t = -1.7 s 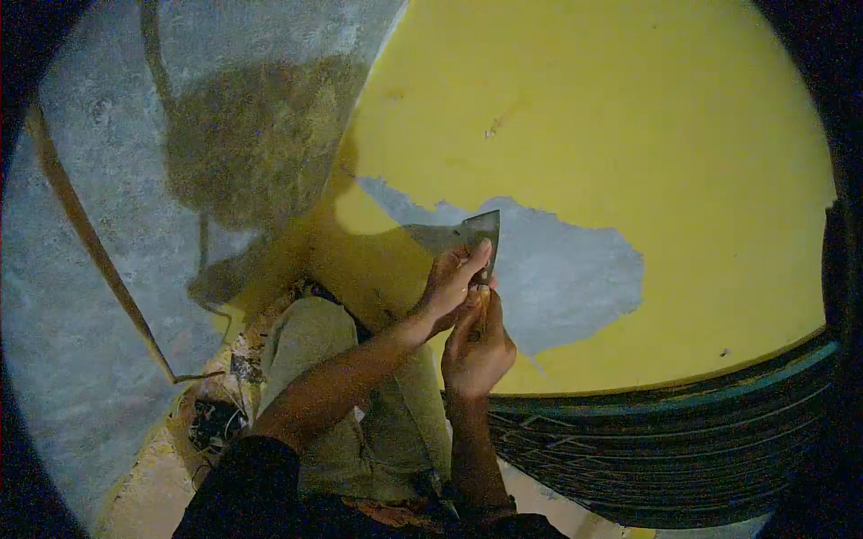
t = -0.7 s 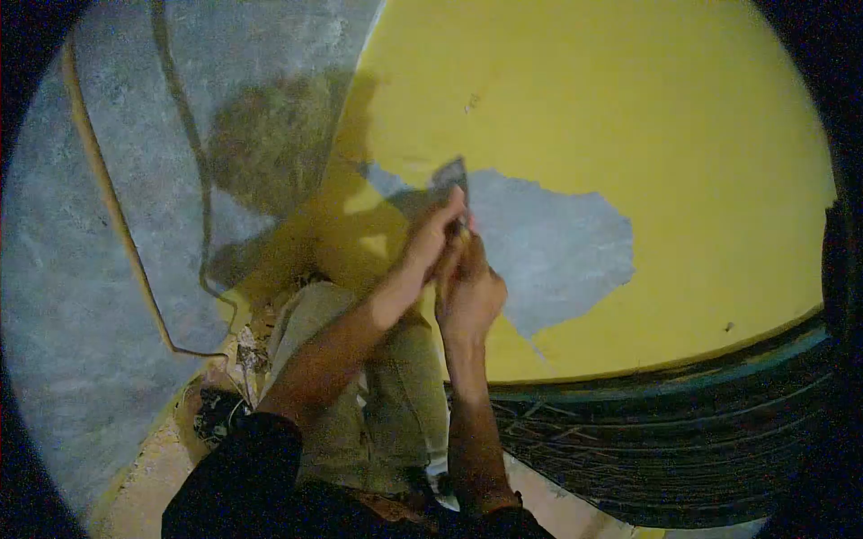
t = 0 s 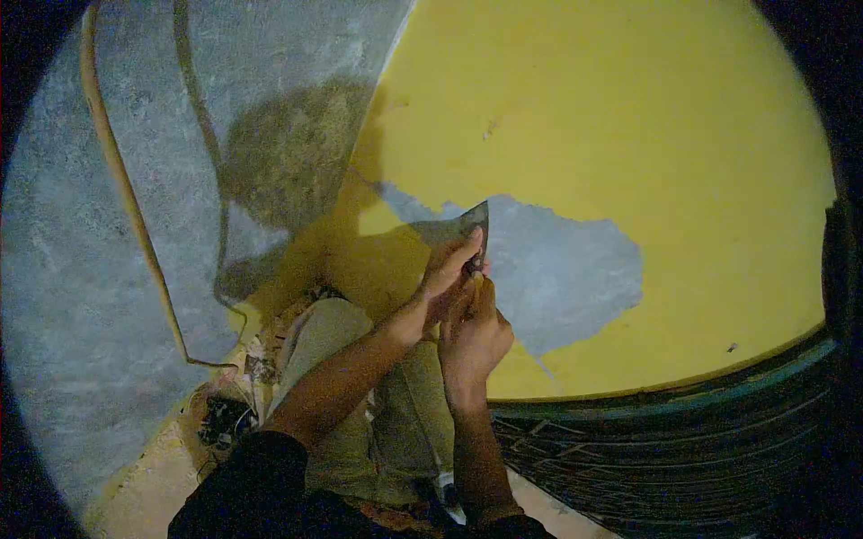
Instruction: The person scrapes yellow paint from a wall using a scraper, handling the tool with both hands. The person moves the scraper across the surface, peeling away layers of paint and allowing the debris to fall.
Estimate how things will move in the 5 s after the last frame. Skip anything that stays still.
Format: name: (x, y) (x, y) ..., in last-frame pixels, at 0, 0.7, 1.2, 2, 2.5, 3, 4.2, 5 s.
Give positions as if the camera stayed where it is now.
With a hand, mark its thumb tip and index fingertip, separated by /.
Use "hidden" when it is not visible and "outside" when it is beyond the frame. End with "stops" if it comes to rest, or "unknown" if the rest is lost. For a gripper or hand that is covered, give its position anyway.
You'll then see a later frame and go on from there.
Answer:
metal paint scraper with yellow handle: (477, 256) (475, 266) (469, 250) (477, 260) (473, 257) (470, 248) (462, 245) (466, 263)
left hand: (478, 235)/(479, 261) (474, 245)/(473, 271) (463, 224)/(468, 253) (474, 244)/(479, 259) (469, 240)/(476, 259) (465, 228)/(472, 248) (457, 220)/(467, 252) (463, 240)/(469, 270)
right hand: (469, 288)/(477, 286) (469, 294)/(474, 294) (468, 278)/(474, 268) (475, 298)/(491, 290) (474, 291)/(490, 279) (479, 278)/(485, 275) (461, 275)/(471, 267) (462, 294)/(474, 285)

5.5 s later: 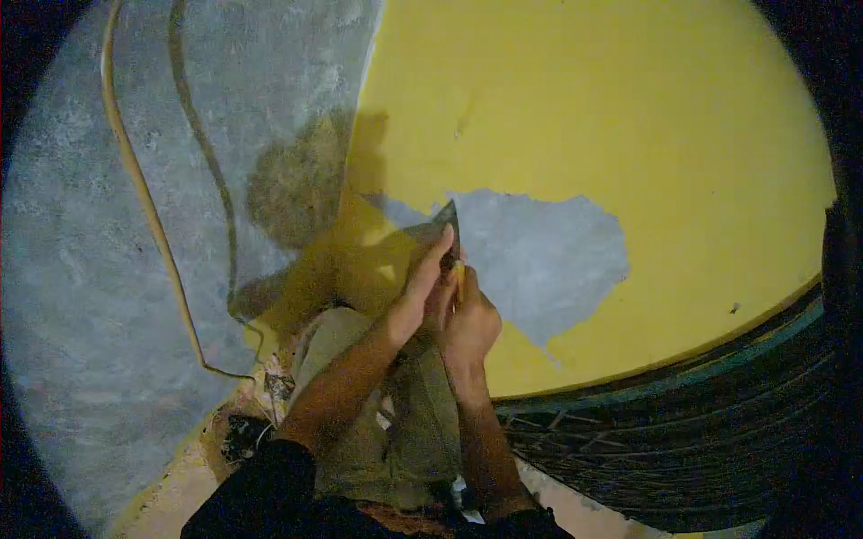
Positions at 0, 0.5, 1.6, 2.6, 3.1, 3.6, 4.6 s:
metal paint scraper with yellow handle: (454, 252) (428, 236) (433, 225) (438, 232) (444, 258) (455, 260) (444, 260)
left hand: (445, 231)/(458, 261) (418, 216)/(435, 242) (422, 205)/(443, 235) (431, 210)/(448, 239) (436, 241)/(448, 266) (445, 250)/(457, 255) (440, 238)/(445, 261)
right hand: (451, 277)/(463, 269) (424, 259)/(435, 254) (429, 249)/(437, 258) (438, 258)/(446, 260) (446, 282)/(451, 277) (455, 301)/(473, 285) (439, 280)/(445, 288)

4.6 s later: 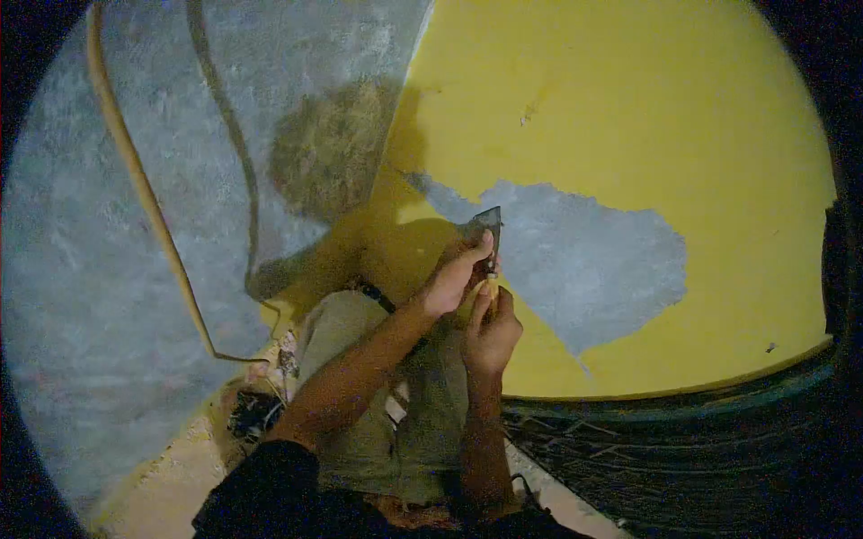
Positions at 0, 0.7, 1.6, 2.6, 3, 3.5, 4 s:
metal paint scraper with yellow handle: (492, 261) (485, 253) (487, 248) (494, 241) (498, 238) (483, 216) (494, 248)
left hand: (490, 237)/(492, 261) (491, 227)/(491, 256) (486, 224)/(490, 251) (490, 214)/(501, 245) (496, 211)/(503, 239) (472, 196)/(489, 220) (490, 225)/(497, 250)
right hand: (488, 285)/(491, 293) (477, 273)/(478, 286) (483, 273)/(488, 285) (494, 264)/(498, 277) (494, 266)/(502, 280) (479, 244)/(489, 254) (491, 266)/(495, 280)

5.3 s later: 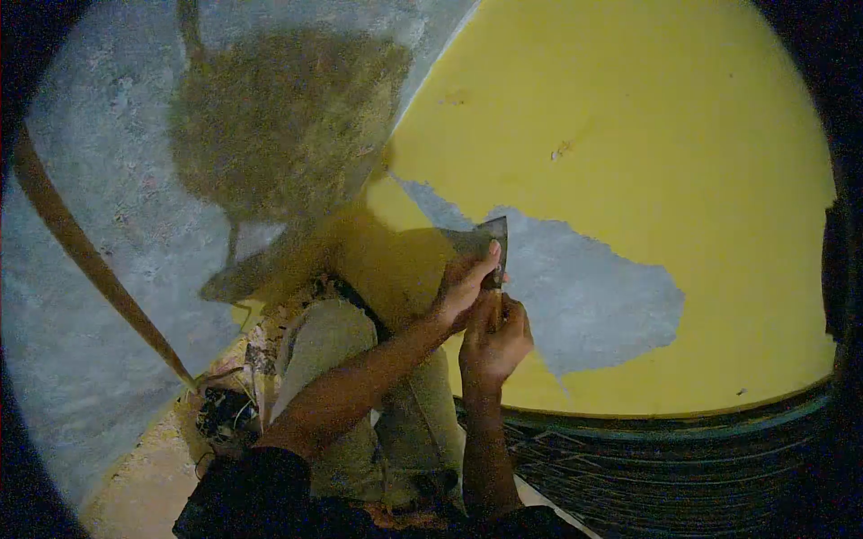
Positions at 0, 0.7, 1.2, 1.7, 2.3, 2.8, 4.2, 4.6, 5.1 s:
metal paint scraper with yellow handle: (495, 274) (498, 281) (492, 273) (493, 278) (488, 276) (489, 281) (476, 270) (487, 266) (537, 321)
left hand: (498, 244)/(496, 271) (497, 252)/(498, 279) (494, 241)/(495, 278) (494, 253)/(491, 283) (492, 245)/(492, 280) (490, 245)/(490, 280) (476, 237)/(483, 277) (484, 233)/(487, 269) (549, 303)/(545, 317)
right hand: (491, 298)/(499, 297) (490, 305)/(493, 331) (485, 301)/(490, 320) (485, 306)/(494, 327) (478, 304)/(486, 322) (477, 303)/(487, 324) (467, 302)/(478, 311) (481, 294)/(482, 315) (531, 353)/(538, 347)

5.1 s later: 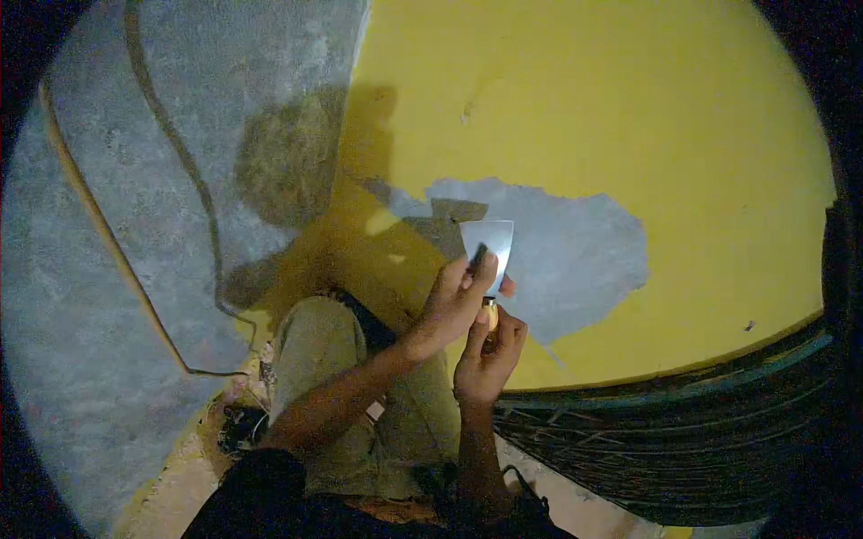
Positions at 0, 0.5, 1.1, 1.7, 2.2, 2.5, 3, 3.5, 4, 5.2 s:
metal paint scraper with yellow handle: (489, 279) (552, 282) (611, 272) (601, 277) (581, 243) (578, 261) (601, 264) (586, 267) (625, 282) (613, 363)
left hand: (491, 256)/(498, 274) (563, 249)/(557, 267) (599, 232)/(601, 261) (587, 242)/(592, 267) (578, 209)/(583, 249) (564, 223)/(570, 256) (589, 223)/(595, 261) (564, 231)/(569, 261) (621, 261)/(621, 289) (609, 335)/(611, 356)
right hand: (489, 312)/(500, 308) (556, 312)/(551, 308) (624, 300)/(616, 320) (617, 305)/(613, 321) (593, 264)/(590, 280) (590, 287)/(587, 305) (610, 298)/(607, 306) (605, 297)/(597, 314) (641, 314)/(633, 303) (716, 418)/(734, 394)

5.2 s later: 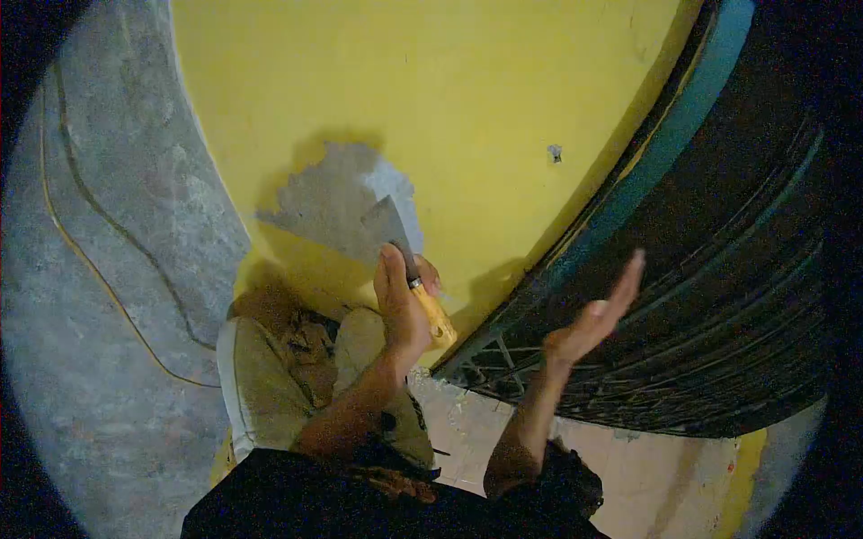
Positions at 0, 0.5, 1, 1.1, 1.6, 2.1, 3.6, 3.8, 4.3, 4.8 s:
metal paint scraper with yellow handle: (411, 274) (388, 267) (358, 230) (354, 220) (340, 205) (318, 201) (316, 188) (287, 191) (324, 202) (292, 182)
left hand: (379, 247)/(410, 268) (360, 244)/(392, 265) (340, 213)/(367, 227) (339, 204)/(367, 217) (326, 176)/(349, 192) (302, 175)/(326, 191) (303, 161)/(325, 179) (273, 171)/(297, 183) (315, 179)/(336, 198) (291, 167)/(310, 184)
right hand: (605, 297)/(635, 257) (596, 265)/(625, 245) (367, 263)/(387, 252) (353, 256)/(371, 247) (339, 224)/(351, 231) (313, 223)/(325, 233) (306, 196)/(322, 210) (282, 203)/(298, 213) (315, 221)/(332, 234) (285, 197)/(299, 205)

